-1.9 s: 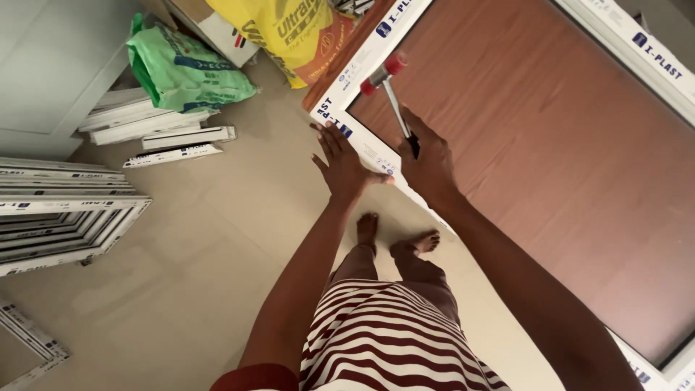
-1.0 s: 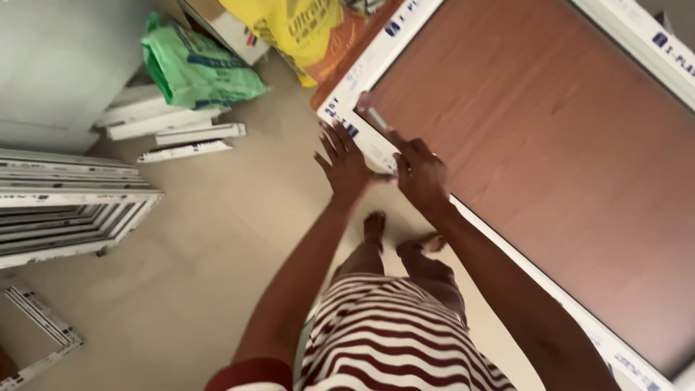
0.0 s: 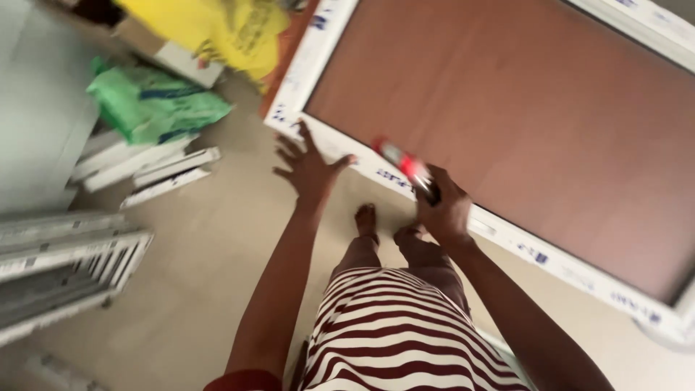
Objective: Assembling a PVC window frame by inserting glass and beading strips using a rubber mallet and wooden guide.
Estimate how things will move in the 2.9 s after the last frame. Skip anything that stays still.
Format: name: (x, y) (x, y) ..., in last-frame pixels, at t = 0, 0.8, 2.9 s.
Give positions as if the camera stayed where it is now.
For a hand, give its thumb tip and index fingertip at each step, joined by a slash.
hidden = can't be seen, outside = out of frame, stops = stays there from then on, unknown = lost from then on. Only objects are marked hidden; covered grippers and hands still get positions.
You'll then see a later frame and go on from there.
red-tipped mallet with black grip: (415, 174) (663, 328) (665, 9)
white PVC window frame with glass pane: (510, 119) (555, 139) (527, 95)
left hand: (358, 157)/(298, 121) (533, 248)/(532, 201) unknown
right hand: (417, 183)/(425, 167) (660, 338)/(685, 308) (655, 26)/outside

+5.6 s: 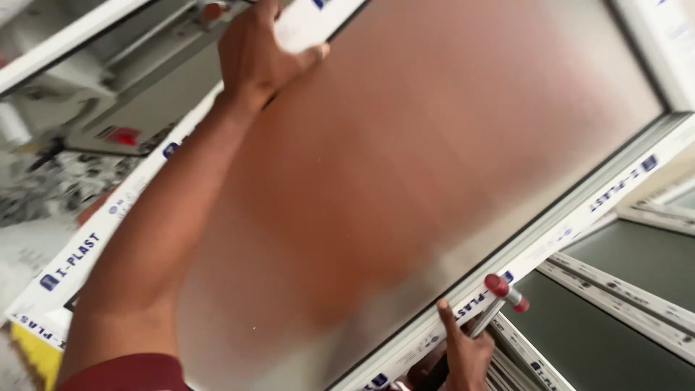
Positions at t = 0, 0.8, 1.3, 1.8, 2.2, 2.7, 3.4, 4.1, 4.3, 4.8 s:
red-tipped mallet with black grip: (480, 328) (458, 322) (454, 300) (435, 207) (431, 122) (450, 119) stops
white PVC window frame with glass pane: (380, 190) (362, 187) (354, 195) (357, 186) stops
long white PVC beading strip: (81, 30) (81, 30) outside outside outside outside (421, 338) (419, 308) (415, 301) (458, 298)
left hand: (321, 51)/(287, 7) (334, 57)/(291, 19) unknown
right hand: (442, 305)/(446, 315) (437, 313)/(436, 322) (435, 293)/(439, 312) (420, 211)/(442, 216) (427, 137)/(442, 129) (470, 357)/(421, 338) (496, 266)/(465, 254) (509, 255)/(489, 225) (546, 218)/(532, 181) (555, 230)/(551, 185)

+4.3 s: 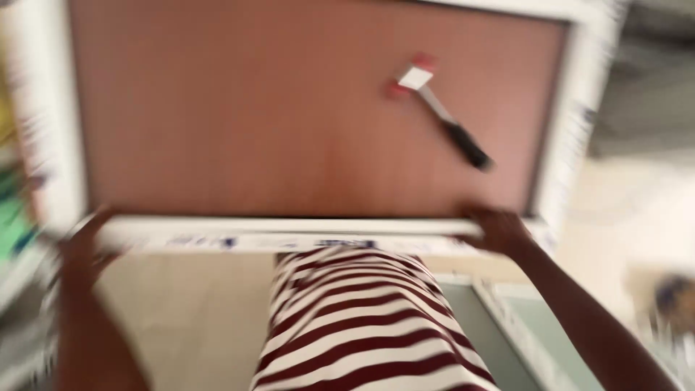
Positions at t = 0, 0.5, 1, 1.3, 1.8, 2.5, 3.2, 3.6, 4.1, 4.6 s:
red-tipped mallet with black grip: (442, 114) (442, 114) (442, 114) (442, 114) (442, 114) (442, 114) (442, 114) (442, 114) (492, 146) (610, 261)
long white PVC beading strip: (315, 226) (367, 227) (407, 194) (408, 191) (399, 195) (365, 210) (366, 214) (340, 216) (333, 218) (331, 216)
left hand: (125, 250)/(115, 208) (381, 263)/(386, 246) (414, 270)/(424, 268) (413, 267)/(425, 263) (412, 266)/(419, 261) (341, 249)/(364, 213) (350, 241)/(357, 205) (350, 244)/(356, 207) stops
right hand: (442, 234)/(452, 207) (444, 240)/(462, 214) (440, 210)/(466, 206) (436, 214)/(463, 210) (436, 220)/(463, 216) (447, 255)/(466, 216) (463, 242)/(471, 211) (464, 191)/(478, 166) (501, 165)/(503, 154) (607, 277)/(607, 251)

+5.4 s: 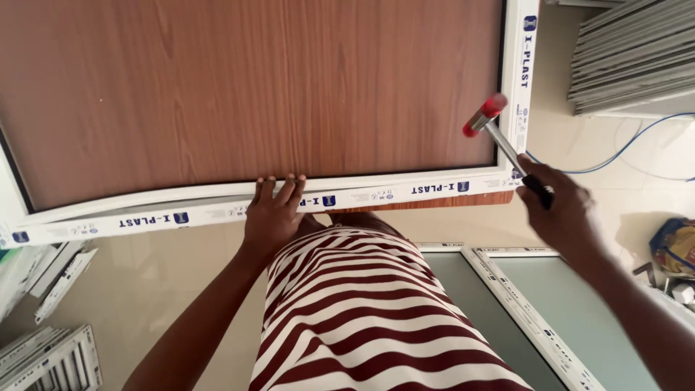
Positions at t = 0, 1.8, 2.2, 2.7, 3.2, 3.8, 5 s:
red-tipped mallet with black grip: (517, 163) hidden (247, 196) (3, 229) outside (79, 216) (124, 238)
long white PVC beading strip: (271, 186) (281, 194) (267, 192) (250, 189) (250, 193) (269, 183) (256, 186)
left hand: (303, 214)/(302, 176) (249, 212)/(247, 188) (253, 208)/(249, 185) (260, 196)/(251, 179) (256, 195)/(255, 184) (273, 192)/(269, 177) (254, 200)/(257, 190)

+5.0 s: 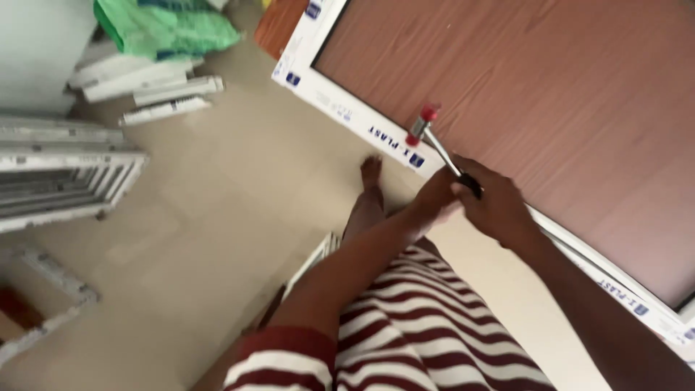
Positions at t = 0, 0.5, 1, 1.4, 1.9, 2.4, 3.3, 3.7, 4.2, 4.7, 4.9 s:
red-tipped mallet with black grip: (453, 166) (536, 172) outside outside outside (657, 327) (694, 308) (634, 301) (617, 292) (601, 266) (564, 260)
long white PVC beading strip: (478, 182) (480, 187) (470, 183) (480, 189) (481, 192) (477, 189) (471, 186) (472, 185) (469, 189) (487, 195) (484, 195)
left hand: (464, 192)/(474, 186) (459, 191)/(476, 176) (492, 212)/(516, 196) (519, 229)/(544, 217) (516, 230)/(540, 218) (514, 230)/(539, 220) (515, 232)/(535, 222) (515, 233)/(534, 222) (510, 230)/(531, 221) (471, 216)/(493, 191) (469, 216)/(491, 191)
right hand: (457, 186)/(456, 152) (535, 200)/(541, 166) outside outside outside (675, 345)/(680, 322) (672, 329)/(681, 314) (639, 320)/(655, 291) (616, 307)/(621, 277) (594, 284)/(602, 254) (571, 272)/(582, 245)

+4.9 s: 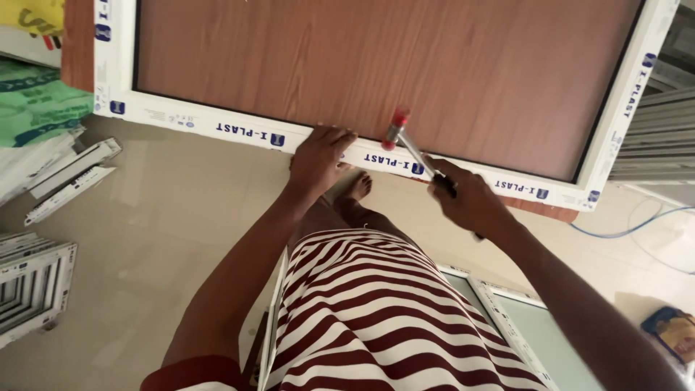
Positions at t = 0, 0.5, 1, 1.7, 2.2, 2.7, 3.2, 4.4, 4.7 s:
red-tipped mallet with black grip: (430, 171) (421, 165) (454, 160) (378, 152) (317, 133) (271, 122) (156, 107) (515, 205) (568, 194)
white PVC window frame with glass pane: (386, 43) (386, 43) (386, 43) (386, 43) (386, 43) (317, 14) (297, 14) (400, 29) (435, 40)
long white PVC beading strip: (358, 142) (354, 142) (356, 143) (366, 141) (376, 151) stops
left hand: (350, 168)/(354, 135) (302, 157)/(290, 125) (302, 157)/(288, 125) (303, 156)/(286, 124) (263, 158)/(212, 118) (169, 117)/(89, 89) (190, 149)/(134, 104) (381, 153)/(407, 83) (395, 159)/(427, 91)
right hand: (439, 179)/(440, 151) (423, 180)/(420, 150) (452, 176)/(450, 144) (380, 168)/(374, 138) (320, 156)/(319, 119) (274, 144)/(271, 107) (166, 124)/(149, 91) (504, 201)/(518, 206) (558, 191)/(589, 195)

